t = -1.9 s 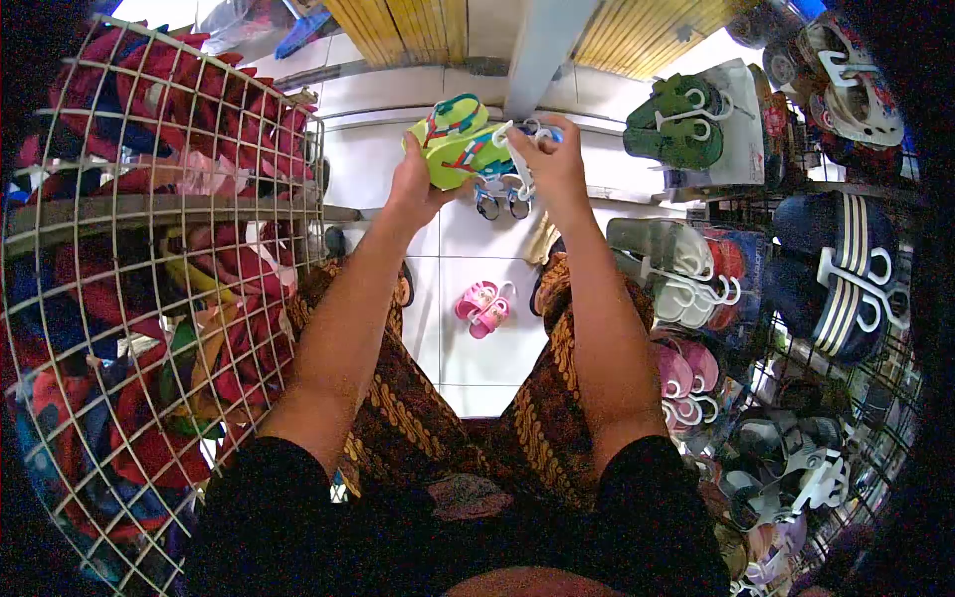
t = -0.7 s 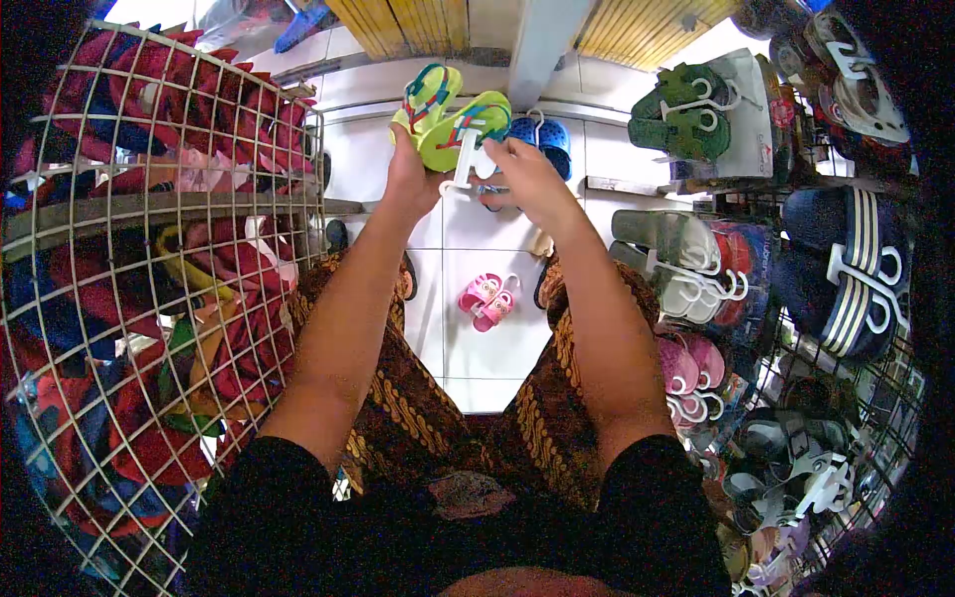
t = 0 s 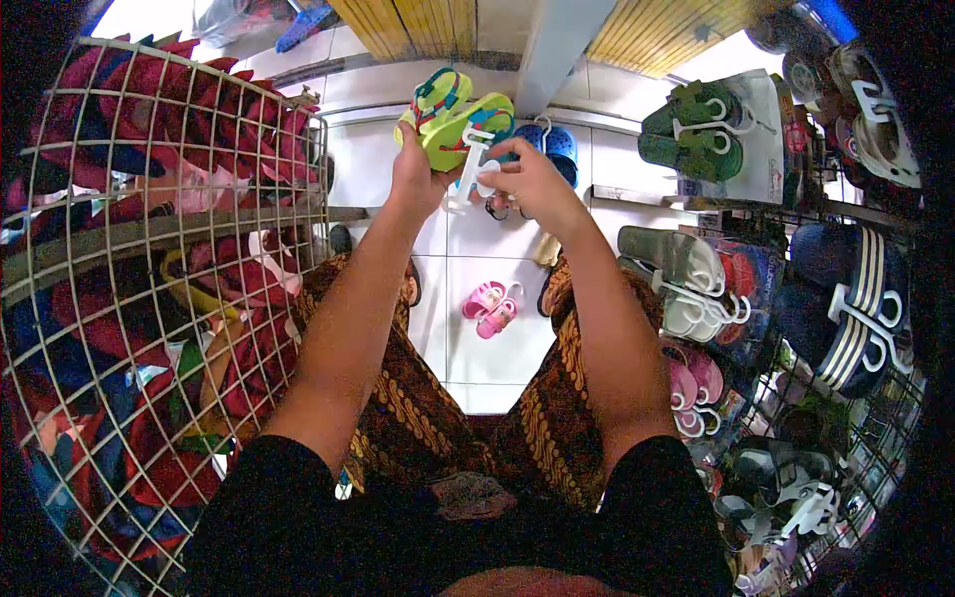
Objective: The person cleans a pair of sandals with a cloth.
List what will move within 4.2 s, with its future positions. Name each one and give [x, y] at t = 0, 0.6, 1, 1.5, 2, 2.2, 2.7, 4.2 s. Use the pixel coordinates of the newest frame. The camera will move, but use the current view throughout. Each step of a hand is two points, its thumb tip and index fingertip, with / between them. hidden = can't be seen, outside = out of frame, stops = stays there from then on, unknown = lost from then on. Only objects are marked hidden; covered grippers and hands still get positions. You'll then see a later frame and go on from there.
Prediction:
lime green child's flip-flop: [433, 101] [450, 101] [463, 121] [475, 123] [470, 116] [441, 106] [462, 111] [439, 98]
lime green child's flip-flop: [469, 130] [499, 129] [508, 147] [514, 156] [513, 143] [501, 123] [525, 137] [496, 160]
white plastic sandal hanger: [472, 167] [454, 162] [469, 182] [474, 184] [468, 184] [448, 165] [452, 176] [450, 165]
left hand: [402, 121]/[445, 115] [415, 125]/[461, 114] [419, 148]/[477, 142] [440, 158]/[498, 156] [433, 139]/[479, 134] [408, 135]/[454, 122] [417, 129]/[469, 122] [399, 109]/[436, 140]
right hand: [481, 172]/[487, 165] [463, 190]/[445, 150] [472, 213]/[476, 166] [486, 211]/[504, 166] [475, 213]/[465, 172] [485, 201]/[482, 162] [532, 137]/[520, 130] [504, 149]/[485, 150]

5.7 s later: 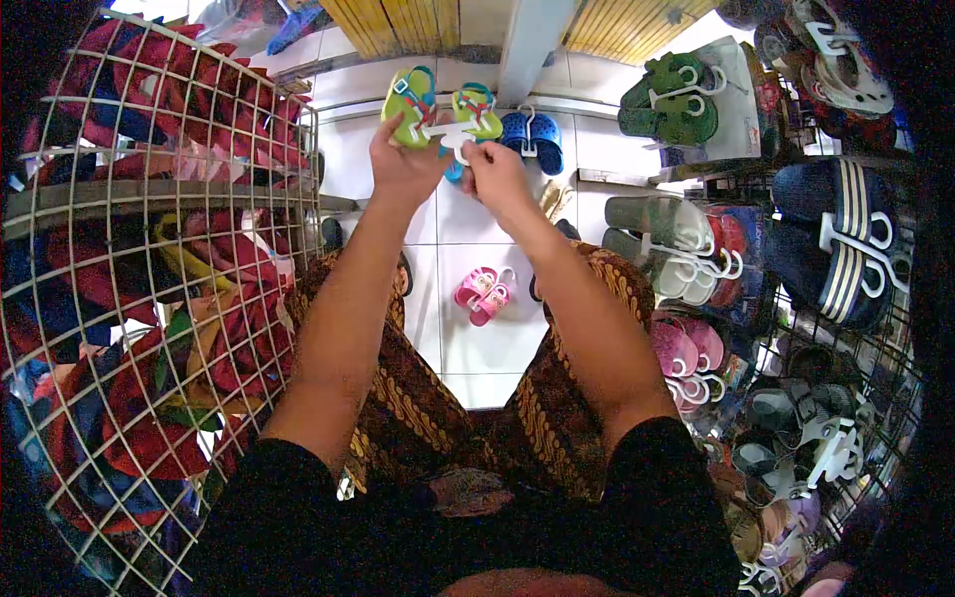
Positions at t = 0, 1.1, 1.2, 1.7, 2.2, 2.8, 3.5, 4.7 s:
lime green child's flip-flop: [409, 106] [484, 182] [465, 185] [442, 214] [442, 214] [442, 214] [442, 216] [435, 239]
lime green child's flip-flop: [476, 113] [503, 197] [488, 200] [474, 222] [474, 222] [474, 222] [469, 212] [457, 206]
white plastic sandal hanger: [452, 136] [504, 180] [489, 186] [456, 208] [456, 208] [456, 208] [454, 207] [442, 214]
pair of bright pink toddler sandals: [482, 294] [482, 294] [482, 294] [482, 294] [479, 292] [506, 264] [508, 251] [508, 251]
left hand: [398, 117]/[431, 106] [410, 127]/[425, 127] [406, 127]/[422, 128] [380, 125]/[398, 125] [390, 119]/[407, 119] [402, 127]/[418, 128] [385, 137]/[403, 138] [392, 134]/[410, 135]
right hand: [463, 145]/[463, 163] [510, 181]/[517, 175] [491, 195]/[499, 190] [458, 187]/[468, 183] [499, 273]/[517, 271] [520, 238]/[522, 231] [470, 230]/[473, 227] [459, 225]/[467, 235]

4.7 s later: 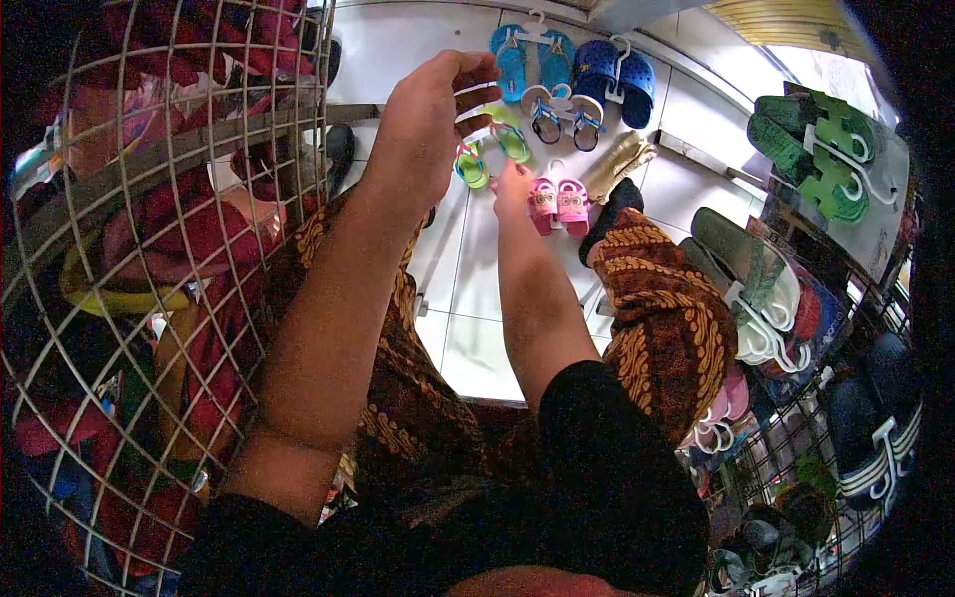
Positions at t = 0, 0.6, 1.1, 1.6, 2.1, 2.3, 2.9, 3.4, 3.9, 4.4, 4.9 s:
lime green child's flip-flop: [507, 134] [506, 136] [503, 150] [501, 164] stops
white plastic sandal hanger: [486, 140] [483, 142] [483, 151] [484, 160] stops
pale pink strappy sandal with hanger: hidden hidden hidden hidden hidden hidden [663, 400] [648, 405] [622, 416] [607, 469] [605, 558]
pale pink strappy sandal: hidden hidden hidden hidden hidden hidden hidden [646, 421] [617, 434] [602, 485] [602, 575]
left hand: [464, 58]/[492, 63] [459, 55]/[489, 60] [525, 146]/[516, 148] [529, 99]/[531, 100] [666, 501]/[684, 482] [621, 508]/[636, 497] [630, 482]/[630, 472] [634, 485]/[638, 466] [647, 490]/[648, 474] [650, 510]/[660, 492] [685, 522]/[700, 512]
right hand: [506, 158]/[511, 169] [501, 161]/[525, 152] [502, 171]/[512, 165] [586, 147]/[602, 141] [618, 488]/[626, 477] [603, 449]/[600, 440] [658, 420]/[660, 415] [648, 428]/[652, 424] [619, 432]/[621, 426] [604, 480]/[609, 472] [588, 574]/[598, 578]

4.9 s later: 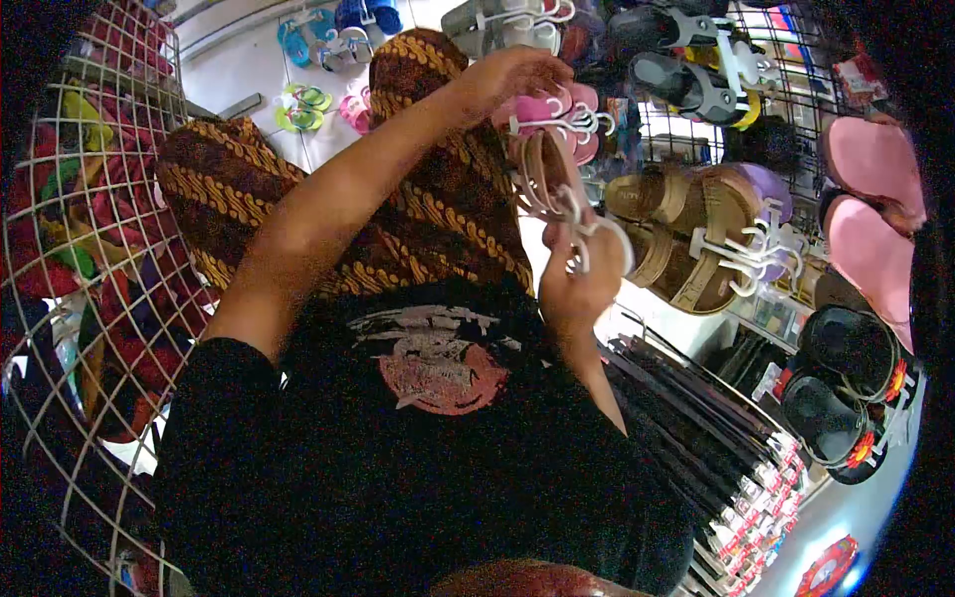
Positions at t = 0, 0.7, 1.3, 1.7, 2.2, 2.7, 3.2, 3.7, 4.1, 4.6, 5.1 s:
pale pink strappy sandal with hanger: [543, 176] [358, 20] [311, 40] [318, 51] [319, 64] [323, 68] [314, 64] [305, 64] [294, 94] [322, 147] [322, 147]
pale pink strappy sandal: [575, 209] [447, 55] [388, 38] [391, 46] [377, 62] [368, 70] [374, 60] [393, 30] [430, 9] [407, 26] [327, 21]
left hand: [546, 66]/[569, 75] [355, 50]/[368, 25] [312, 40]/[322, 37] [314, 24]/[324, 34] [348, 31]/[315, 34] [349, 36]/[305, 31] [348, 34]/[298, 17] [333, 34]/[293, 19] [316, 68]/[280, 55] [330, 54]/[323, 66] [337, 23]/[341, 28]
right hand: [563, 230]/[577, 219] outside outside [397, 2]/[379, 14] [382, 15]/[368, 22] [379, 13]/[359, 26] [391, 2]/[376, 14] outside outside outside outside/[395, 20]

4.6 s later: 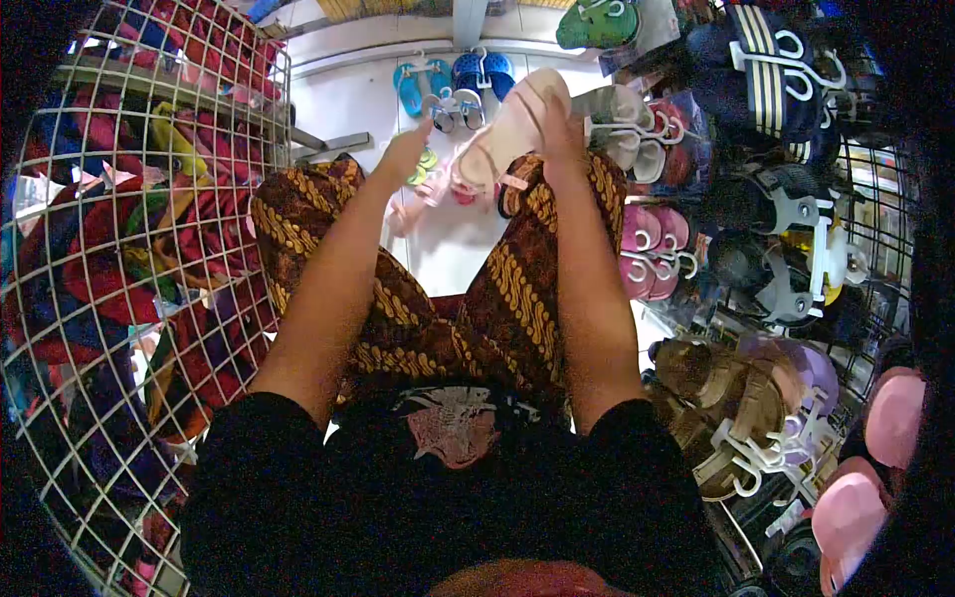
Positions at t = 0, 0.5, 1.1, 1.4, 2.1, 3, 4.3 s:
pale pink strappy sandal: [507, 131] [428, 106] [402, 95] [386, 98] [414, 91] [392, 83] [529, 275]
yellowish beige cloth: hidden [493, 132] [493, 132] [493, 132] [511, 121] [534, 102] [551, 320]
left hand: [433, 132]/[429, 135] [437, 114]/[442, 115] [411, 96]/[414, 93] [394, 95]/[399, 98] [423, 113]/[423, 99] [388, 101]/[412, 89] [498, 267]/[551, 260]
right hand: [551, 91]/[545, 93] [519, 92]/[501, 112] [494, 102]/[497, 114] [490, 118]/[499, 126] [489, 139]/[515, 122] [538, 70]/[534, 80] [543, 377]/[553, 333]

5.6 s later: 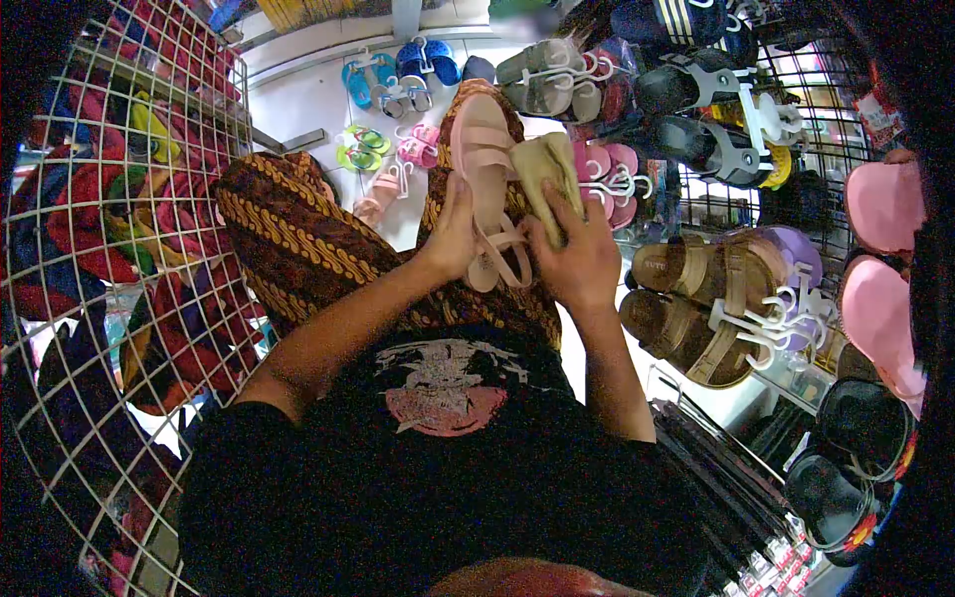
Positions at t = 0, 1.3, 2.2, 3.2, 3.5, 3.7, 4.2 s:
pale pink strappy sandal: [485, 187] [462, 217] [469, 220] [469, 221] [473, 212] [462, 228] [462, 227]
yellowish beige cloth: [548, 176] [574, 215] [545, 200] [550, 211] [575, 193] [532, 184] [530, 191]
left hand: [472, 183]/[486, 168] [471, 202]/[486, 198] [478, 214]/[491, 215] [477, 216]/[490, 212] [488, 238]/[502, 223] [496, 227]/[496, 221] [482, 219]/[489, 216]
right hand: [538, 228]/[550, 186] [556, 247]/[577, 212] [549, 219]/[565, 194] [537, 218]/[536, 207] [562, 202]/[577, 186] [531, 202]/[555, 188] [524, 215]/[551, 188]

